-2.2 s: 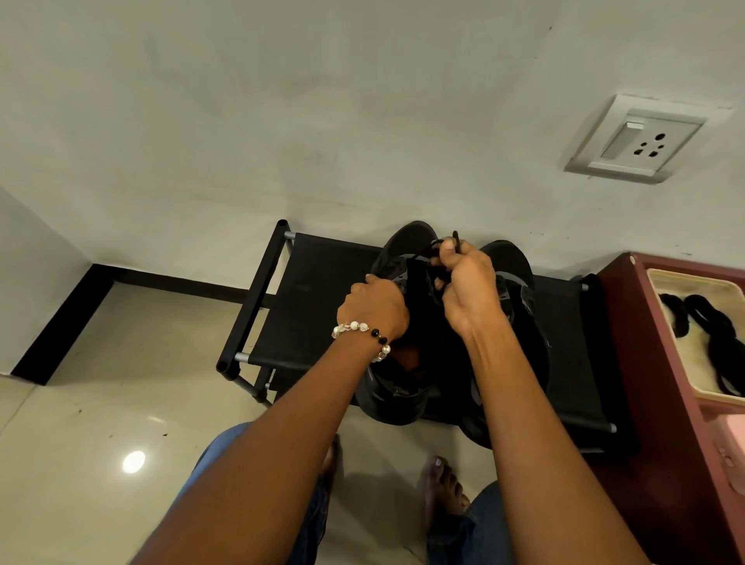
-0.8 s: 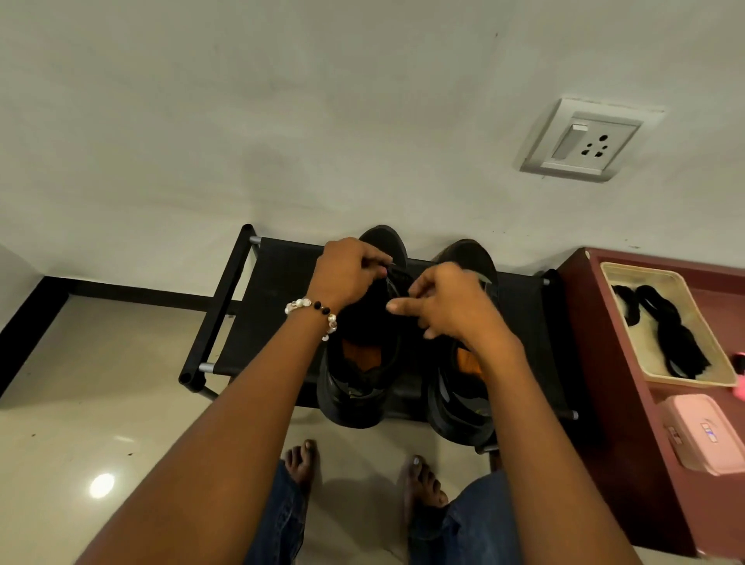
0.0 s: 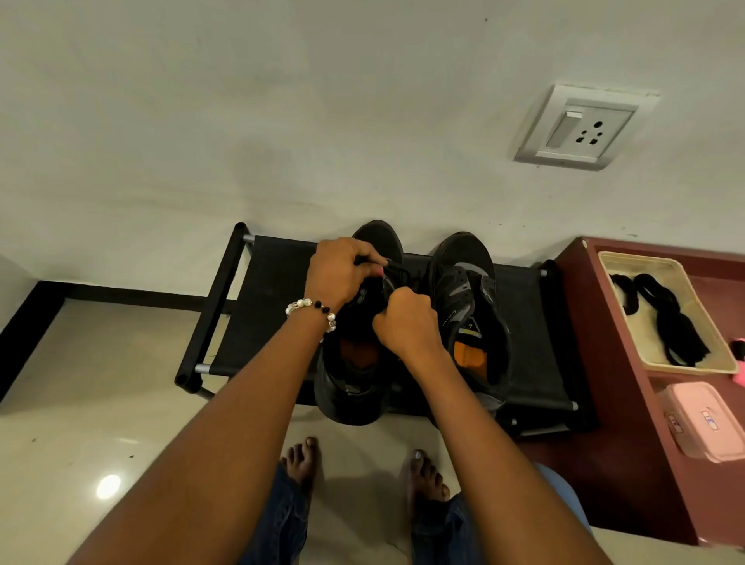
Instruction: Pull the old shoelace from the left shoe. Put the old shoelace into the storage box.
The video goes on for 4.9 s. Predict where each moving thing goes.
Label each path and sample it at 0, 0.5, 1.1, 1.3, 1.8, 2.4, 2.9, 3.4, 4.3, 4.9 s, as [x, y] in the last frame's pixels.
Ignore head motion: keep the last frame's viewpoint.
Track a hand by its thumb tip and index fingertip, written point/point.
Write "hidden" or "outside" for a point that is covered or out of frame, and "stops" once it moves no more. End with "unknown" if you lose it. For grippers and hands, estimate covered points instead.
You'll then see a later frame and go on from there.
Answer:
old black shoelace: [385, 271] [372, 246] [375, 259] [383, 270] [358, 227] [383, 274] [345, 221] [378, 264] [351, 269] [357, 195]
left hand: [380, 269]/[385, 260] [362, 231]/[374, 236] [374, 243]/[372, 252] [381, 263]/[373, 266] [337, 206]/[352, 210] [377, 265]/[370, 271] [329, 197]/[344, 201] [380, 262]/[375, 255] [357, 248]/[361, 256] [357, 184]/[373, 186]
right hand: [382, 314]/[392, 319] [384, 313]/[389, 322] [380, 310]/[386, 320] [382, 312]/[389, 320] [383, 310]/[385, 324] [380, 311]/[384, 322] [383, 309]/[386, 323] [384, 309]/[387, 322] [382, 310]/[388, 322] [356, 227]/[343, 230]

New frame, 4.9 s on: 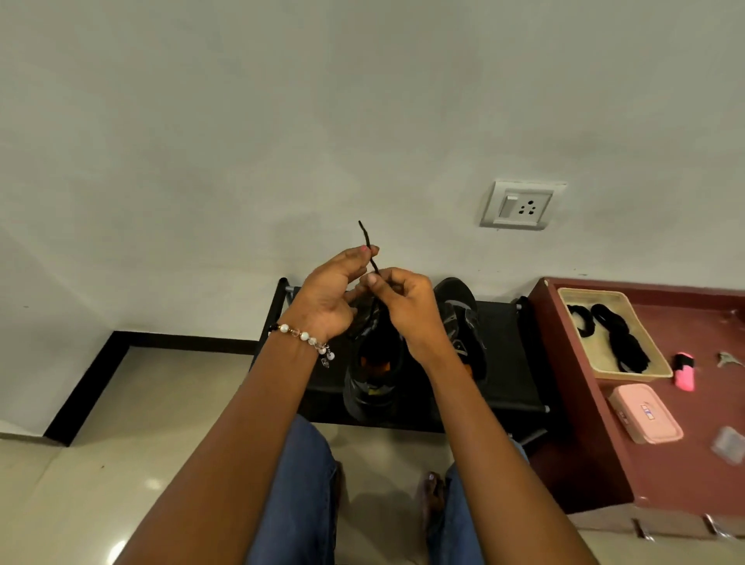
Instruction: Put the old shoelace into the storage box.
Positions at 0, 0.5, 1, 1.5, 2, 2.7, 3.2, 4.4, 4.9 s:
old black shoelace: [371, 259] [392, 268] [352, 245] [389, 273] [397, 304] [376, 282] [379, 282] [413, 302] [383, 283]
left hand: [371, 253]/[380, 253] [380, 271]/[383, 285] [359, 250]/[371, 239] [388, 267]/[415, 251] [393, 298]/[421, 288] [374, 278]/[387, 260] [374, 272]/[401, 255] [407, 296]/[433, 290] [381, 280]/[392, 264]
right hand: [371, 277]/[363, 279] [391, 268]/[384, 267] [364, 322]/[370, 326] [409, 278]/[399, 296] [403, 262]/[403, 274] [393, 313]/[392, 325] [397, 308]/[387, 325] [427, 249]/[426, 267] [405, 336]/[407, 352]

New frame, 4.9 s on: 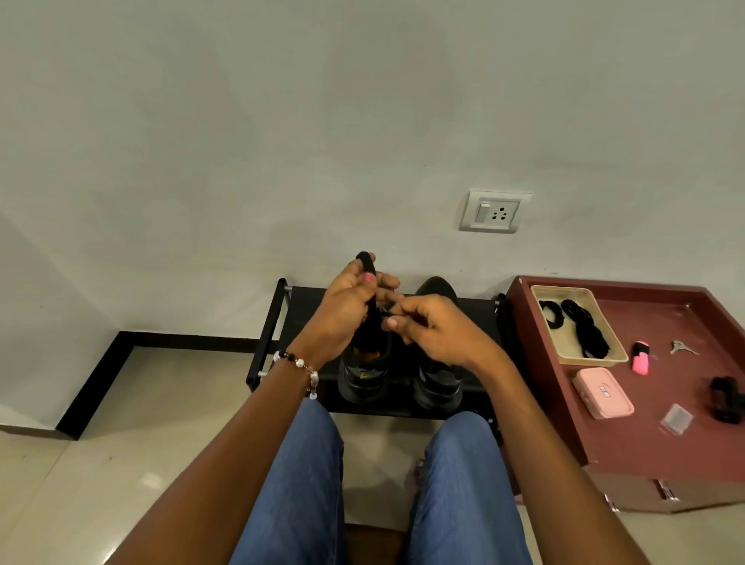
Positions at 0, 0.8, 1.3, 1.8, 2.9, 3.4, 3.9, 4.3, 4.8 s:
old black shoelace: [370, 277] [415, 290] [497, 319] [583, 327] [565, 343] stops
new black shoelace: [576, 312] [576, 312] [576, 312] [576, 312] [576, 312] [576, 312] [570, 305] [575, 300] [587, 263]
left hand: [369, 275]/[378, 261] [392, 267]/[420, 267] [491, 299]/[506, 310] [558, 325]/[576, 323] [533, 324]/[545, 325] [530, 310]/[540, 312] [534, 290]/[542, 292] [532, 292]/[540, 292] [553, 269]/[556, 271]
right hand: [389, 321]/[391, 334] [424, 298]/[408, 303] [510, 328]/[505, 325] [596, 327]/[593, 332] [581, 344]/[580, 345] [590, 328]/[583, 325] [580, 315]/[580, 313] [578, 306]/[584, 304] [592, 265]/[597, 265]

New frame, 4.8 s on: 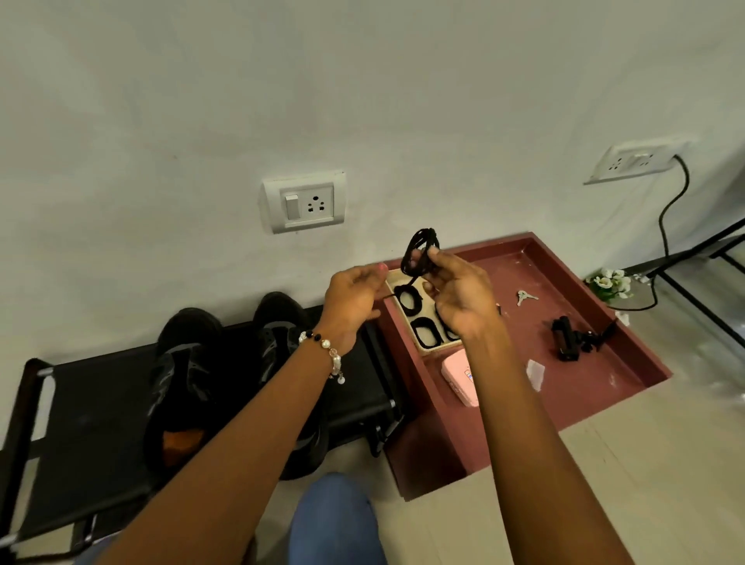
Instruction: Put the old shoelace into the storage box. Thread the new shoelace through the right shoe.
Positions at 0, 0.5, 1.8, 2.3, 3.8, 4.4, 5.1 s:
new black shoelace: [419, 253] [338, 334] [285, 302] [270, 338] stops
left hand: [385, 268]/[390, 269] [295, 347]/[303, 353] [211, 310]/[223, 301] [259, 331]/[258, 332] [259, 332]/[260, 324] [262, 334]/[262, 324] [260, 338]/[260, 330]
right hand: [425, 253]/[429, 254] [339, 319]/[347, 319] [338, 293]/[325, 285] [266, 343]/[262, 334] [278, 331]/[271, 338] [289, 333]/[278, 337] [277, 331]/[275, 331]

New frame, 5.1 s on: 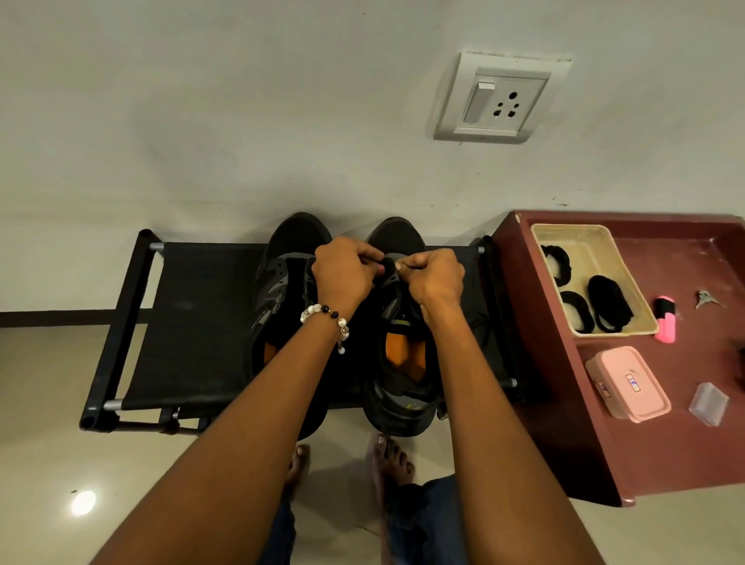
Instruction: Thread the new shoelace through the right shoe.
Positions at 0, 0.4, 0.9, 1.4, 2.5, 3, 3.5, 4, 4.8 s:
new black shoelace: [390, 264] [390, 263] [393, 260] [384, 252] [386, 258] [437, 265] [428, 256] [431, 253] [437, 257]
left hand: [380, 268]/[381, 257] [383, 264]/[382, 252] [387, 247]/[385, 249] [358, 226]/[371, 242] [353, 186]/[347, 222] [390, 232]/[400, 234] [418, 247]/[422, 239] [417, 242]/[417, 218] [431, 257]/[434, 239]
right hand: [398, 264]/[396, 263] [401, 262]/[395, 258] [396, 264]/[395, 261] [403, 277]/[403, 261] [415, 273]/[421, 282] [459, 274]/[462, 267] [432, 254]/[438, 258] [442, 251]/[445, 254] [431, 252]/[434, 253]

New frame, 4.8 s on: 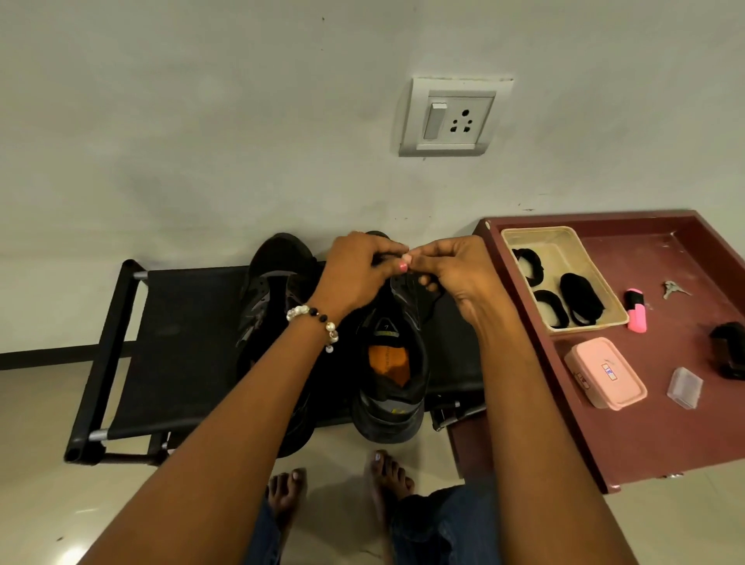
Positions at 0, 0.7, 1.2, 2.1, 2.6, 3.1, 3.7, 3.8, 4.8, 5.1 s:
new black shoelace: [410, 264] [405, 268] [395, 271] [401, 284] [401, 278] [395, 276] [408, 263] [416, 254] [388, 244] [388, 239]
left hand: [404, 264]/[406, 248] [399, 260]/[403, 236] [385, 263]/[387, 266] [387, 271]/[390, 278] [383, 276]/[390, 276] [385, 274]/[387, 278] [362, 224]/[377, 251] [354, 231]/[371, 240] [389, 242]/[388, 236] [389, 227]/[394, 227]
right hand: [403, 259]/[407, 260] [405, 259]/[411, 261] [397, 275]/[407, 269] [407, 295]/[403, 298] [415, 278]/[406, 272] [402, 274]/[400, 273] [435, 240]/[428, 245] [456, 219]/[444, 222] [389, 241]/[403, 236] [392, 237]/[411, 229]

